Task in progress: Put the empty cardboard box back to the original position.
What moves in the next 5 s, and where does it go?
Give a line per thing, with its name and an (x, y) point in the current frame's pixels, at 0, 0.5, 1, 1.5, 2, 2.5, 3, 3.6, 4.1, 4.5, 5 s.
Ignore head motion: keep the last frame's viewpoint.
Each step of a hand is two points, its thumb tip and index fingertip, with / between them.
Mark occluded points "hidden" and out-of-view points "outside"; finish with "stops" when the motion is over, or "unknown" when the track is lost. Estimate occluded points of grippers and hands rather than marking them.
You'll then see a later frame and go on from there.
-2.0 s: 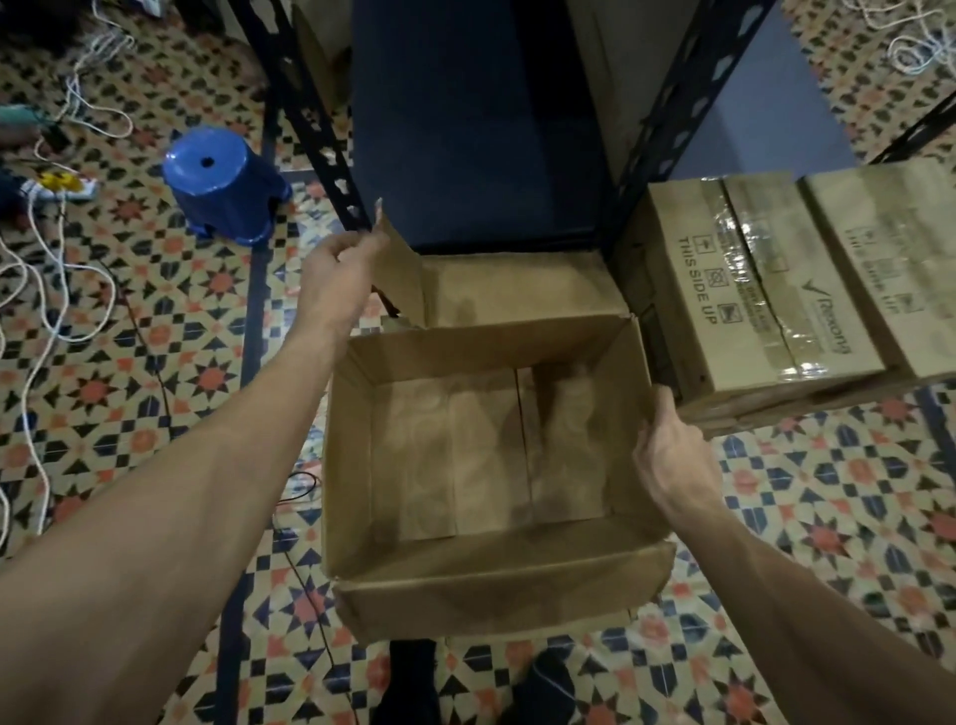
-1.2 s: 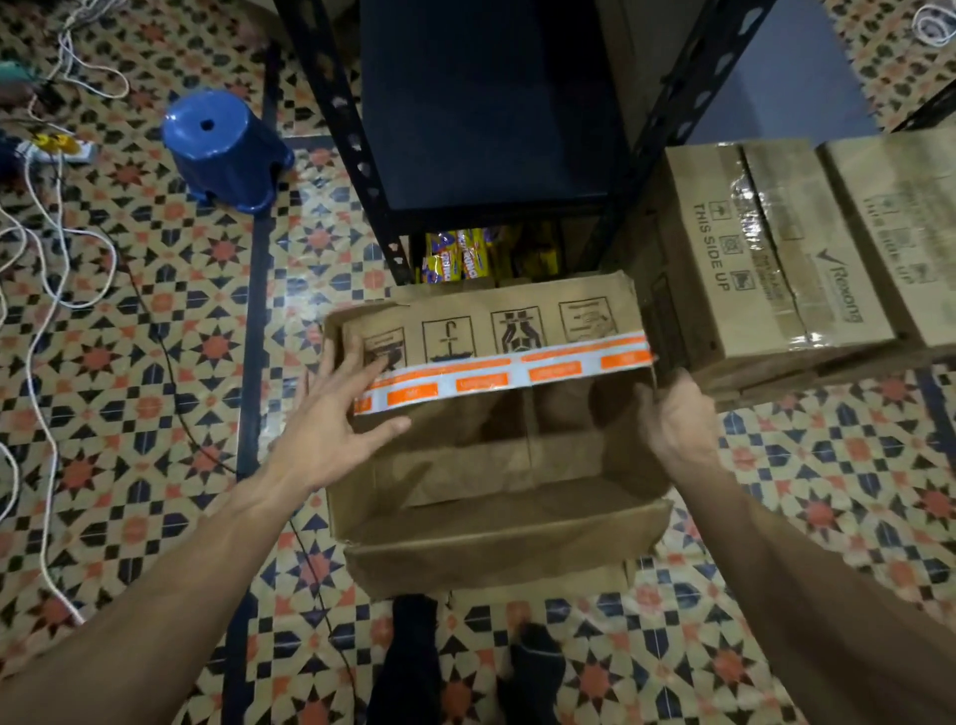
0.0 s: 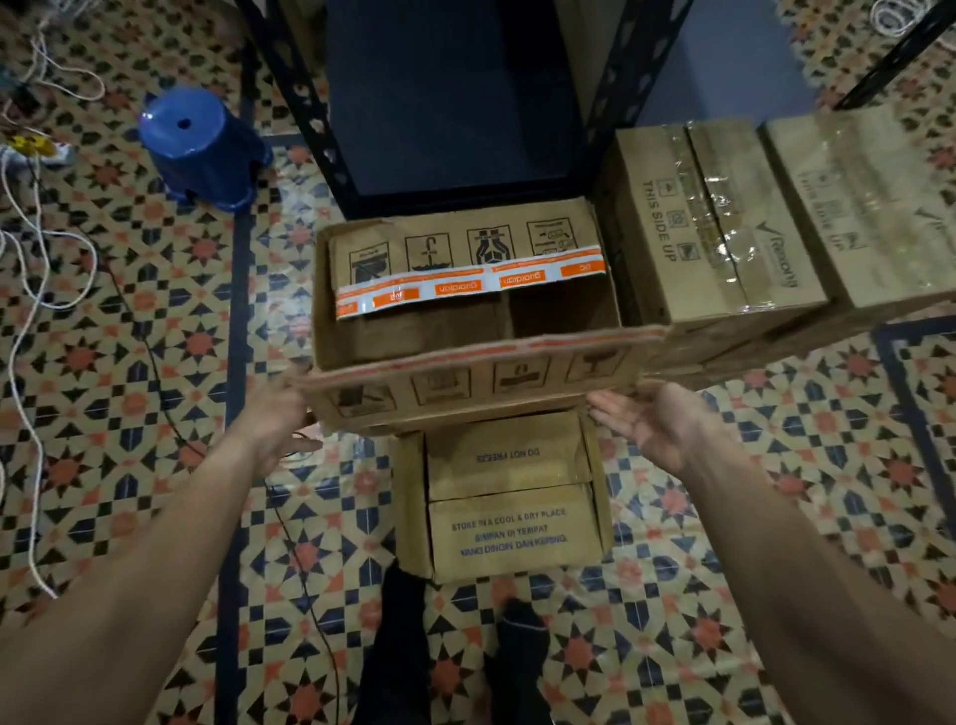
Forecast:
small cardboard box with blue lettering: (505, 496) (505, 496) (505, 496) (507, 511) (507, 495) (507, 500) (497, 514) (411, 590) outside outside outside
left hand: (324, 374)/(334, 363) (328, 352)/(324, 343) (352, 422)/(337, 401) (441, 514)/(431, 497) (432, 488)/(415, 469) (424, 497)/(425, 507) (413, 515)/(415, 532) (304, 635)/(307, 649) outside outside outside
right hand: (643, 387)/(619, 386) (597, 349)/(620, 341) (590, 382)/(619, 358) (570, 477)/(574, 470) (574, 463)/(588, 443) (586, 475)/(591, 471) (579, 482)/(580, 478) (495, 519)/(501, 521) (246, 595)/(288, 585) (30, 437)/(69, 447) outside

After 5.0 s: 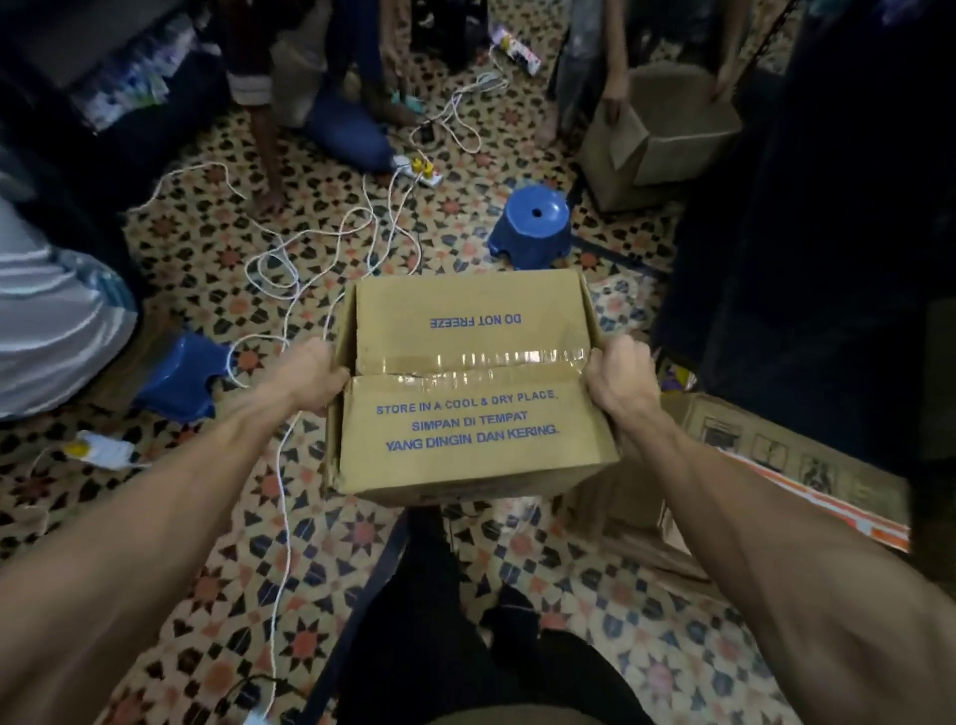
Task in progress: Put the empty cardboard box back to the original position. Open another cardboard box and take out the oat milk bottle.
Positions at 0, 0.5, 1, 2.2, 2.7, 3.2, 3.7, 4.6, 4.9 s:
small cardboard box with blue lettering: (471, 381) (519, 225) (614, 125) (643, 202) (614, 246) (595, 283) (595, 300) stops
left hand: (341, 369)/(335, 382) (428, 176)/(425, 181) (541, 72)/(531, 74) (676, 148)/(670, 150) (659, 208)/(653, 205) (641, 254)/(638, 251) (643, 280)/(642, 278) (642, 286)/(645, 286) (658, 287)/(664, 299)
right hand: (599, 351)/(600, 368) (628, 257)/(623, 273) (708, 179)/(696, 194) (633, 265)/(621, 273) (586, 295)/(582, 295) (563, 316)/(561, 319) (566, 323)/(564, 327) (562, 328)/(596, 345) (596, 333)/(599, 341)

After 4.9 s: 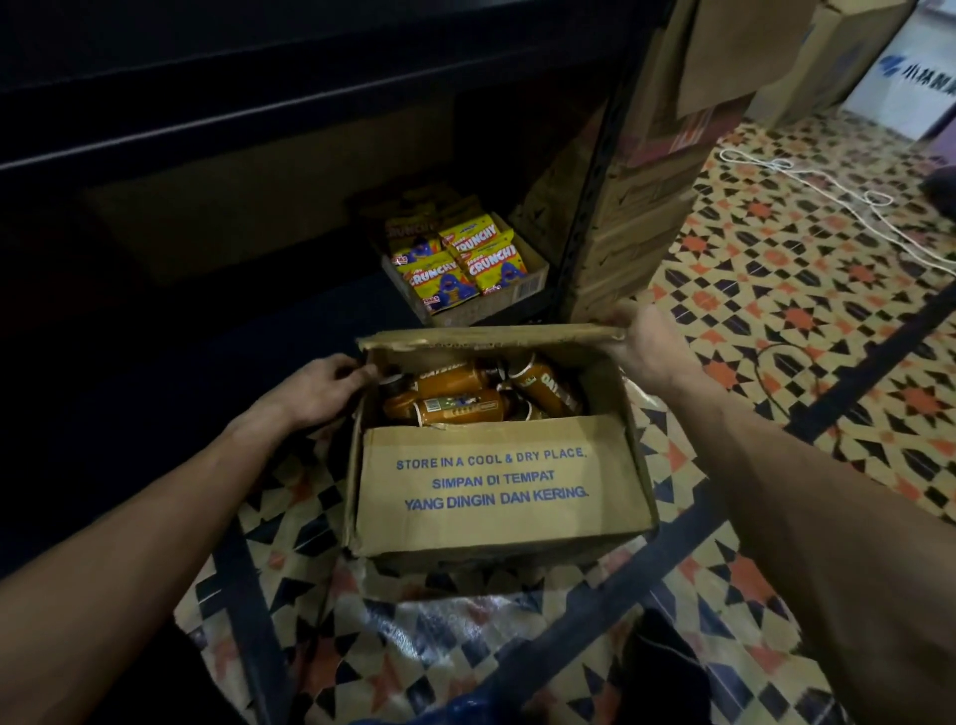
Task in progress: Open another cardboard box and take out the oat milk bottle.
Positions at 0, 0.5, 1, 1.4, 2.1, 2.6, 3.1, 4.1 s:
orange Oatside oat milk bottle: hidden hidden hidden hidden (429, 473) (429, 473) (432, 471) outside
orange Oatside oat milk bottle: hidden hidden hidden hidden (555, 453) (544, 444) (527, 443) (179, 129)
left hand: (373, 365)/(363, 361) (380, 359)/(386, 374) (401, 365)/(393, 344) (433, 391)/(421, 421) (414, 546)/(407, 524) (422, 553)/(430, 531) (437, 494)/(463, 436) outside
right hand: (589, 338)/(590, 325) (562, 296)/(590, 244) (572, 353)/(586, 323) (583, 392)/(587, 397) (578, 452)/(581, 422) (542, 466)/(551, 448) (491, 477)/(499, 440) outside

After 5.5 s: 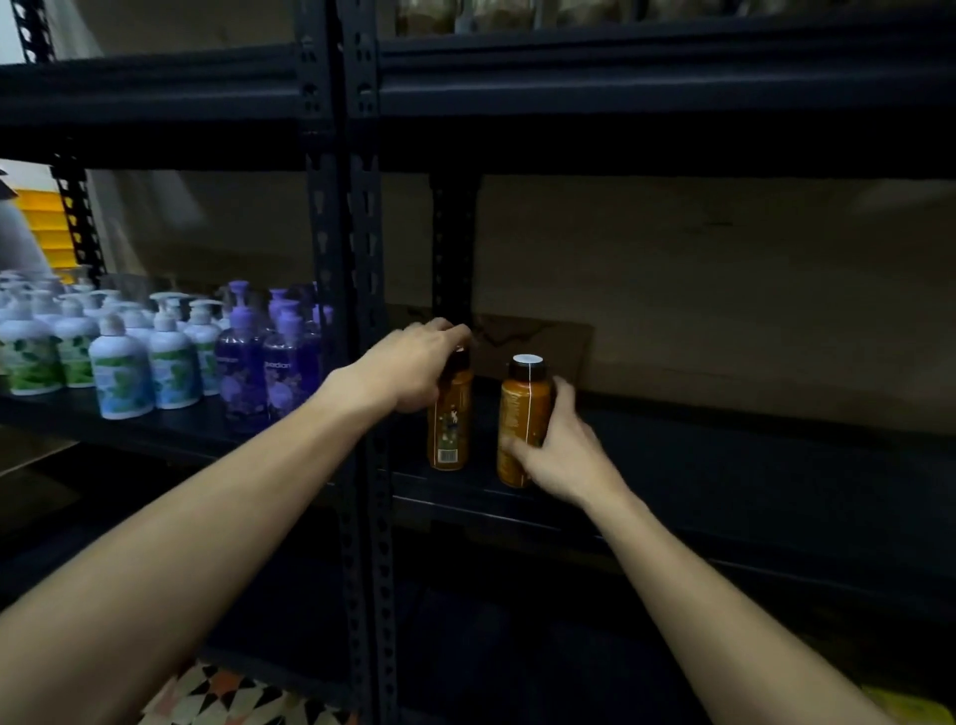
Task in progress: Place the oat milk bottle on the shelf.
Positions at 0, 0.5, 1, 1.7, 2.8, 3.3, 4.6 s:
orange Oatside oat milk bottle: (450, 414) (429, 415) (428, 414) (423, 413) (420, 413) (420, 405) hidden
orange Oatside oat milk bottle: (523, 423) (511, 409) (502, 414) (483, 414) (471, 409) (477, 421) (477, 421)
left hand: (435, 385)/(471, 336) (452, 378)/(442, 338) (423, 367)/(436, 343) (406, 384)/(429, 340) (412, 396)/(425, 336) (441, 430)/(435, 367) outside
right hand: (501, 431)/(549, 371) (474, 457)/(517, 435) (481, 462)/(516, 425) (462, 467)/(504, 417) (451, 465)/(496, 423) (518, 471)/(536, 447) outside

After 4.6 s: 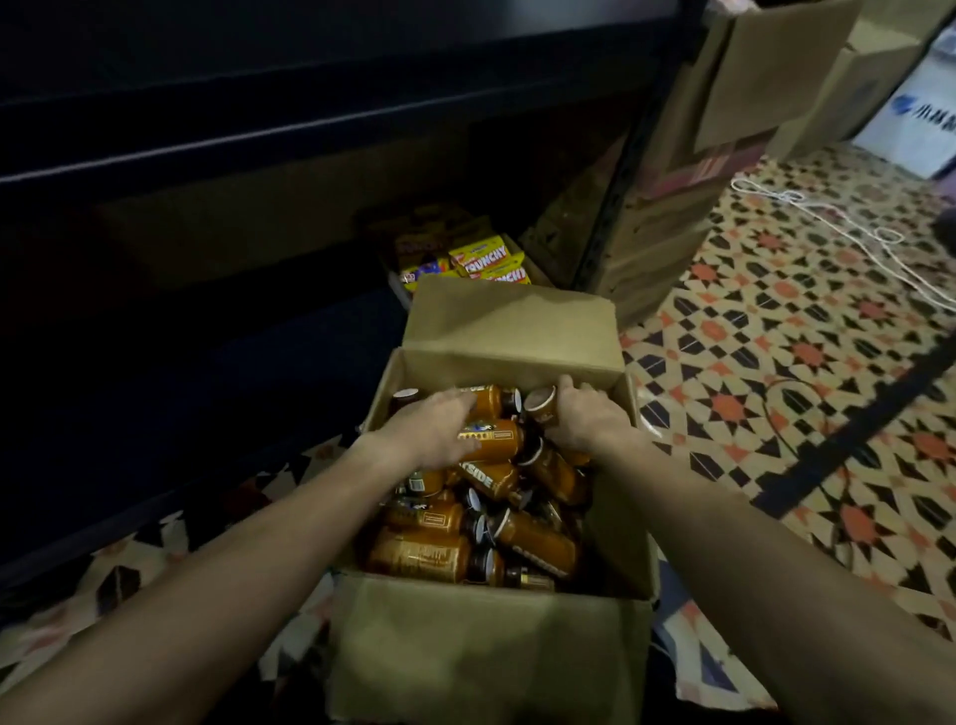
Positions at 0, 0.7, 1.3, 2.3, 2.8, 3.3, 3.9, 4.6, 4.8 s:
orange Oatside oat milk bottle: (485, 439) (466, 417) (347, 348) outside outside outside outside outside outside
orange Oatside oat milk bottle: (556, 414) (545, 404) (440, 392) outside outside outside outside outside outside
left hand: (481, 441)/(475, 398) (458, 447)/(444, 399) (361, 383)/(318, 337) outside outside unknown
right hand: (549, 430)/(562, 382) (528, 427)/(558, 379) (436, 386)/(468, 333) outside outside outside outside outside outside

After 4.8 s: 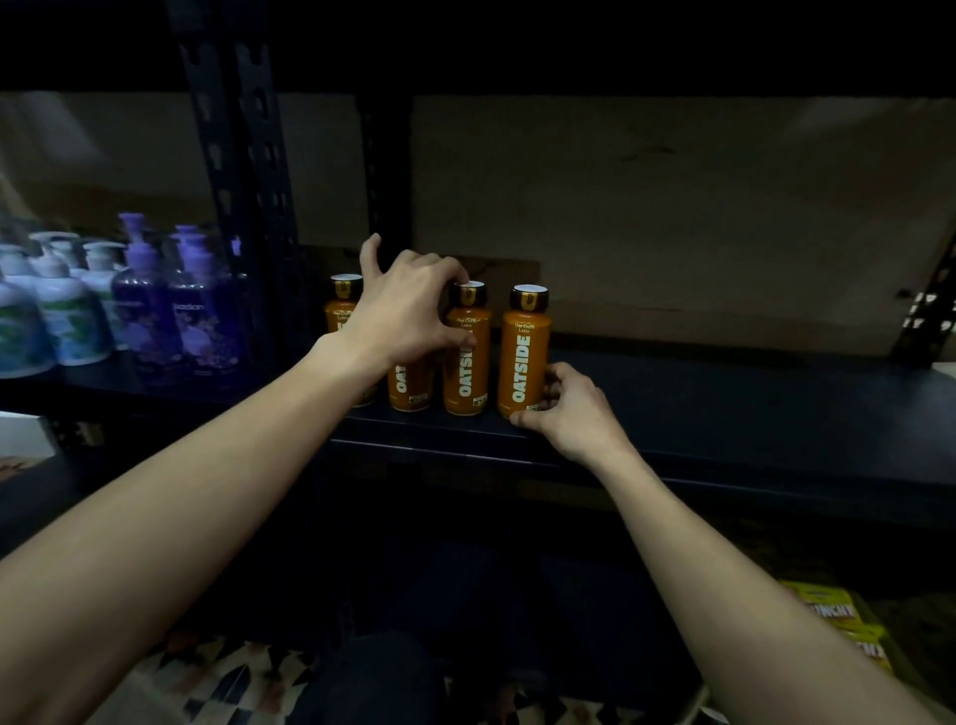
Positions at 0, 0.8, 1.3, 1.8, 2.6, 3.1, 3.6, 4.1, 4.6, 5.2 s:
orange Oatside oat milk bottle: outside outside outside outside outside outside (728, 676) (709, 473) (629, 370) (613, 368)
orange Oatside oat milk bottle: outside outside outside outside outside outside (786, 684) (795, 509) (695, 380) (675, 379)
left hand: (478, 332)/(464, 273) (502, 352)/(487, 303) (712, 596)/(702, 539) outside outside outside/(753, 711) (745, 634)/(729, 602) (736, 416)/(716, 386) (656, 313)/(655, 291) (618, 322)/(647, 278)
right hand: (509, 419)/(538, 366) (572, 431)/(586, 382) (770, 605)/(767, 553) outside outside outside/(828, 711) (815, 660)/(827, 624) (840, 442)/(861, 406) (729, 302)/(732, 277) (688, 338)/(732, 270)

